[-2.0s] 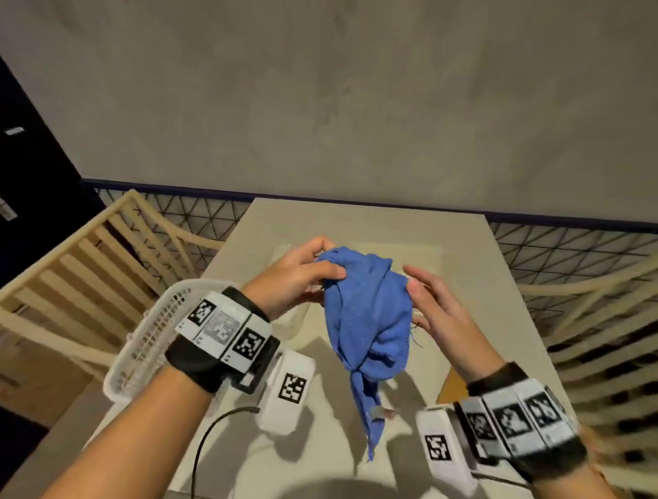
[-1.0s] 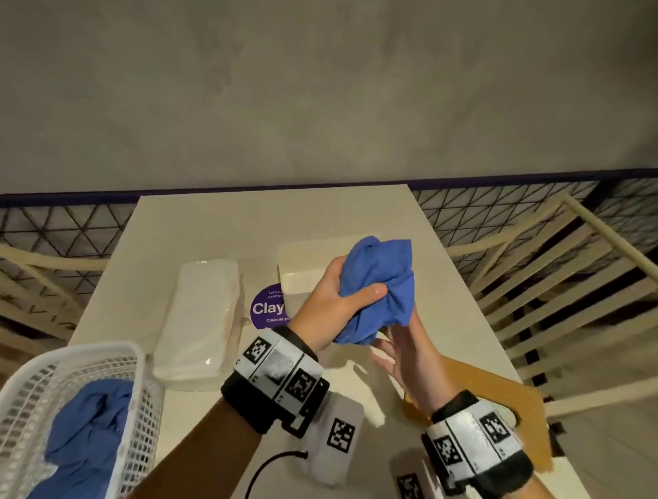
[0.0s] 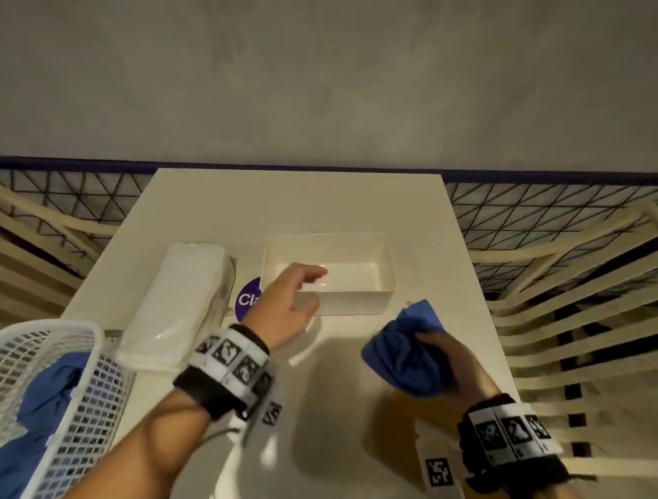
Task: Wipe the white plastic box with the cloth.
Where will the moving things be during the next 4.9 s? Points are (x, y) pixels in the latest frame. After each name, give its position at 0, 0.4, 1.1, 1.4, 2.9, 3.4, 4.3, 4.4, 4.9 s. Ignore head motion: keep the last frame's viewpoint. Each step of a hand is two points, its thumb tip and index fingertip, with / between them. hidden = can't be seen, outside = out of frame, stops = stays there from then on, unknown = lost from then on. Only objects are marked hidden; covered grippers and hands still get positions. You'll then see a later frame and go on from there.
blue cloth: (408, 350) (423, 343) (336, 326) (326, 328) (276, 314) (318, 261) (295, 277) (289, 322) (312, 261)
white plastic box: (329, 274) (330, 266) (315, 282) (309, 279) (254, 265) (279, 282) (276, 314) (276, 312) (267, 334)
left hand: (320, 290)/(331, 268) (322, 279)/(314, 290) (293, 274)/(338, 289) (284, 265)/(329, 294) (240, 250)/(272, 270) (258, 253)/(292, 260) (244, 269)/(281, 282) (240, 268)/(281, 285) (240, 268)/(270, 278)
right hand: (413, 327)/(402, 329) (433, 326)/(427, 317) (311, 363)/(313, 322) (306, 357)/(287, 336) (285, 320)/(269, 326) (328, 270)/(299, 260) (301, 288)/(278, 276) (274, 339)/(251, 332) (308, 258)/(294, 242)

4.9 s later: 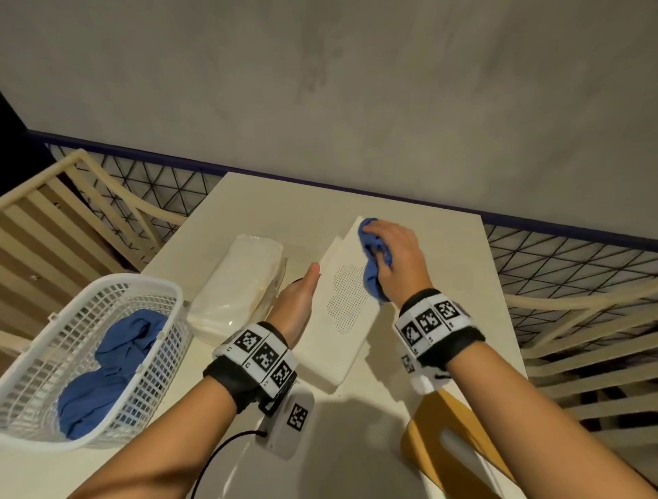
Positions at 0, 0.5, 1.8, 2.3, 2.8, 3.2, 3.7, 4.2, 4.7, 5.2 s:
blue cloth: (374, 259) (351, 312) (400, 251) (436, 260) (423, 278) (384, 289) (357, 288) (353, 263) (348, 271) (396, 263)
white plastic box: (343, 302) (350, 278) (358, 288) (362, 289) (365, 320) (344, 251) (363, 263) (347, 262) (346, 269) (359, 268)
left hand: (317, 252)/(331, 270) (312, 256)/(325, 267) (337, 261)/(354, 277) (340, 283)/(360, 280) (327, 215)/(380, 249) (327, 215)/(354, 222) (335, 232)/(357, 250) (317, 210)/(346, 232) (313, 216)/(346, 249) (344, 223)/(363, 245)
right hand: (372, 256)/(361, 241) (344, 323)/(316, 314) (396, 245)/(383, 233) (439, 231)/(434, 218) (416, 251)/(416, 233) (386, 291)/(370, 269) (364, 280)/(341, 274) (359, 257)/(335, 247) (352, 267)/(330, 254) (402, 262)/(390, 233)

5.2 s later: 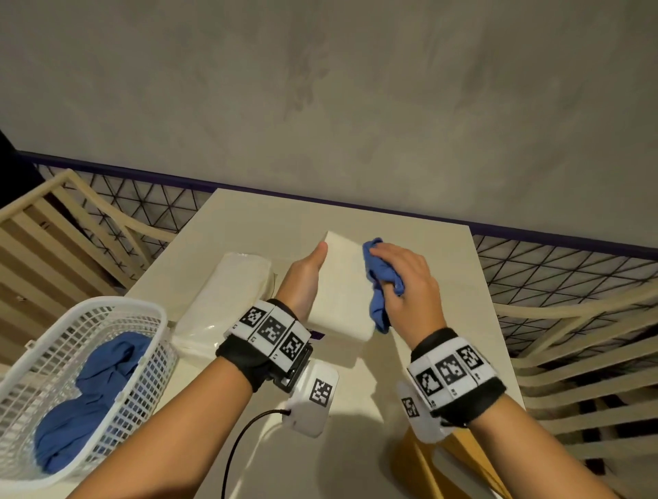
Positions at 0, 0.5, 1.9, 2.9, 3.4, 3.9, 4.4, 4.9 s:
blue cloth: (380, 282) (370, 298) (414, 283) (394, 319) (371, 303) (374, 274) (391, 271) (344, 307)
white plastic box: (343, 288) (355, 269) (356, 266) (315, 258) (364, 250) (366, 274) (355, 273) (359, 254)
left hand: (327, 243)/(347, 264) (325, 240)/(349, 258) (310, 222)/(359, 267) (321, 239)/(331, 251) (341, 236)/(357, 268) (336, 248)/(357, 272) (321, 258)/(349, 273) (317, 231)/(347, 253)
right hand: (386, 281)/(373, 252) (329, 315)/(308, 312) (407, 249)/(407, 238) (387, 308)/(375, 293) (378, 295)/(351, 282) (377, 272)/(355, 261) (381, 262)/(382, 241) (351, 319)/(317, 299)

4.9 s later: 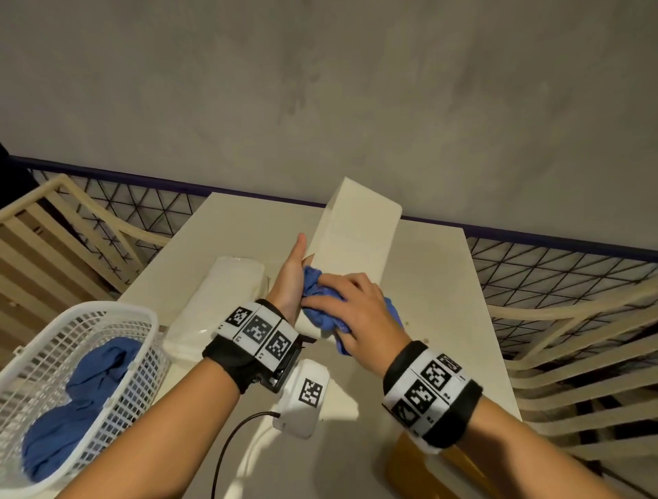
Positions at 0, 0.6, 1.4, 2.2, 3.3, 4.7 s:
blue cloth: (334, 310) (374, 247) (379, 240) (398, 250) (365, 297) (354, 278)
white plastic box: (350, 257) (345, 283) (336, 267) (331, 292) (338, 285) (327, 283)
left hand: (307, 234)/(339, 256) (333, 239)/(347, 263) (315, 237)/(334, 260) (303, 257)/(325, 264) (316, 250)/(345, 268) (317, 240)/(334, 260)
right hand: (342, 322)/(307, 303) (382, 252)/(366, 222) (388, 246)/(372, 210) (401, 218)/(398, 207) (377, 296)/(347, 283) (364, 265)/(343, 236)

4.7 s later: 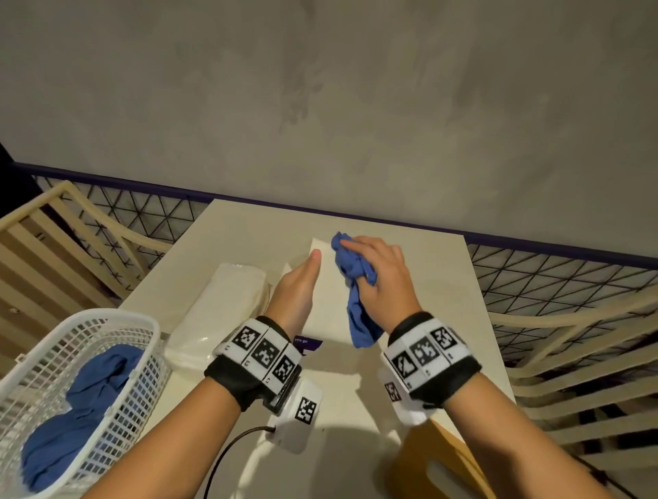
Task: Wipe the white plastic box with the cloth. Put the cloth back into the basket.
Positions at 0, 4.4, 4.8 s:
blue cloth: (356, 286) (70, 416) (70, 416)
white plastic box: (329, 291) (351, 327) (351, 327)

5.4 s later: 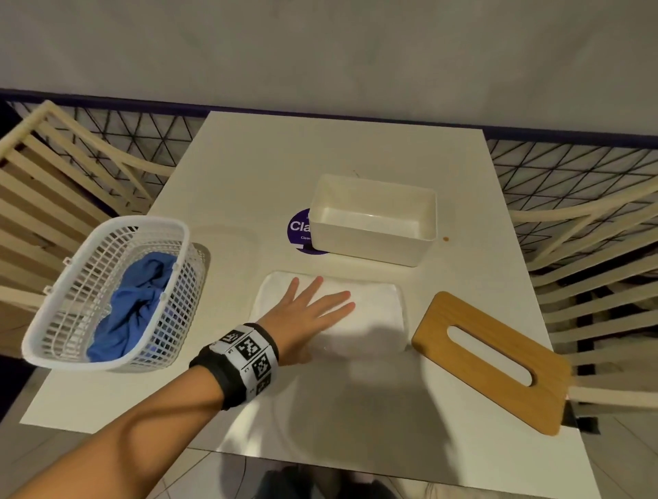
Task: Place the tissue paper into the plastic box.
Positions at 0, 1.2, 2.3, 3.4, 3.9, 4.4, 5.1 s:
stack of white tissue paper: hidden (323, 313) (307, 324) (308, 318) stops
clear plastic wrapper: hidden (285, 285) (318, 310) (321, 263) stops

